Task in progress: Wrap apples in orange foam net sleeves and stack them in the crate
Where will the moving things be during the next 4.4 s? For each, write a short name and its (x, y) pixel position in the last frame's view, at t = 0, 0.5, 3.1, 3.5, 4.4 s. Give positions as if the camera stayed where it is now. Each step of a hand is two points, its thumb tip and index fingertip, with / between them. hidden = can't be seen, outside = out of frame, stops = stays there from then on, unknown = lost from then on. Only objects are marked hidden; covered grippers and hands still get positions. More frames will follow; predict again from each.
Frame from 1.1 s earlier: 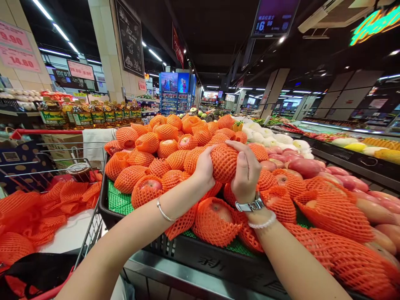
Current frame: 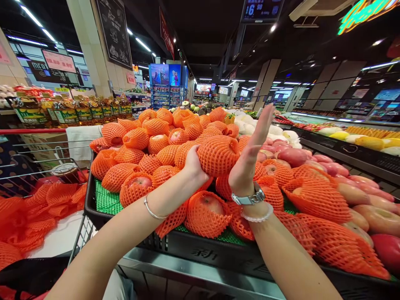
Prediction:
apple wrapped in orange foam net: (218, 156) (217, 148) (192, 159) stops
orange foam net sleeve: hidden hidden hidden outside (241, 127)
left hand: (204, 142)/(213, 140) (190, 138)/(211, 132) (23, 220)/(19, 221) (12, 243)/(6, 241) (221, 125)/(236, 106)
right hand: (254, 151)/(269, 104) (210, 159)/(222, 117) unknown

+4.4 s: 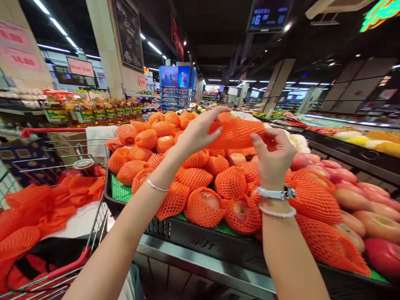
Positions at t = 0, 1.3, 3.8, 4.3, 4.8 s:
orange foam net sleeve: (236, 133) (232, 144) (213, 138) (215, 137) (211, 134)
red apple: hidden hidden (252, 148) (246, 138) (200, 126)
left hand: (219, 131)/(231, 116) (231, 149)/(229, 151) (224, 141)/(215, 147) (218, 143)/(212, 146) (213, 142)/(209, 143)
right hand: (250, 136)/(255, 134) (228, 158)/(232, 132) unknown

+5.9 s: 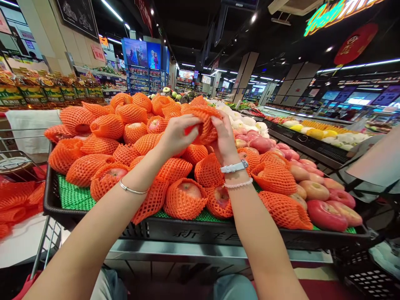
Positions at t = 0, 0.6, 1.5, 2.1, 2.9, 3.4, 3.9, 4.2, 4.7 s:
red apple: hidden hidden hidden (201, 136) (207, 138) (208, 139) (209, 136) (200, 136) (192, 135)
left hand: (196, 129)/(198, 133) (198, 114)/(195, 115) (186, 121)/(192, 110) (182, 117)/(184, 122) (184, 115)/(187, 118) (189, 118)/(187, 116) unknown
right hand: (213, 115)/(212, 112) (215, 116)/(215, 110) (219, 119)/(204, 118) (221, 117)/(206, 116) (216, 123)/(210, 121) (215, 124)/(211, 121) (219, 117)/(216, 113) (208, 120)/(212, 117) (215, 117)/(217, 120)

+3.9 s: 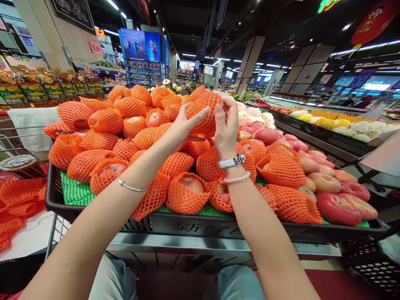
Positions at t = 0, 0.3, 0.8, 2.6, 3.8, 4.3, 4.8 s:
orange foam net sleeve: (205, 114) (202, 118) (201, 117) (198, 125) (206, 124) (212, 128) (213, 125)
red apple: (205, 117) (201, 120) (200, 119) (198, 125) (206, 124) (212, 128) (213, 125)
right hand: (221, 105)/(218, 102) (209, 109)/(213, 106) (217, 106)/(219, 109) (216, 107)/(201, 105) (223, 112)/(208, 105) (217, 115)/(214, 115) (233, 96)/(209, 106)

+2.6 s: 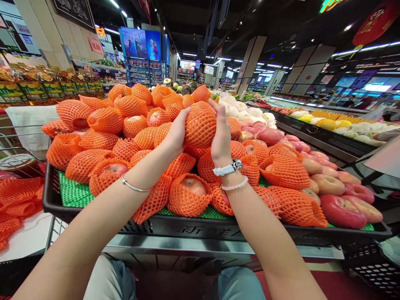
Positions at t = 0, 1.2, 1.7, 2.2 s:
orange foam net sleeve: (201, 125) (209, 124) (215, 127) (217, 125)
red apple: (201, 125) (209, 124) (215, 127) (217, 125)
left hand: (191, 106)/(201, 108) (197, 98)/(207, 93) (221, 149)/(232, 109) (216, 142)/(228, 110)
right hand: (220, 106)/(204, 104) (227, 111)/(212, 104) (221, 114)/(217, 115) (238, 95)/(213, 105)

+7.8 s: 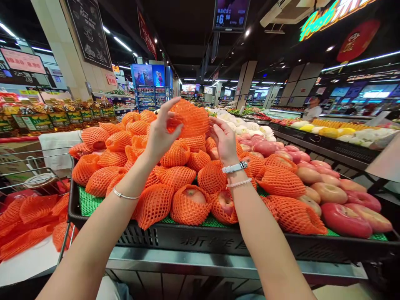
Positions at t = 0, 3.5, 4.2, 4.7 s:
orange foam net sleeve: (189, 120) (251, 154) (236, 139) (204, 129)
red apple: hidden (218, 142) (208, 128) (192, 128)
left hand: (171, 119)/(172, 101) (229, 154)/(221, 150) (205, 114)/(208, 120) (194, 115)/(203, 125)
right hand: (212, 127)/(206, 122) (259, 155)/(250, 156) (231, 146)/(220, 143) unknown

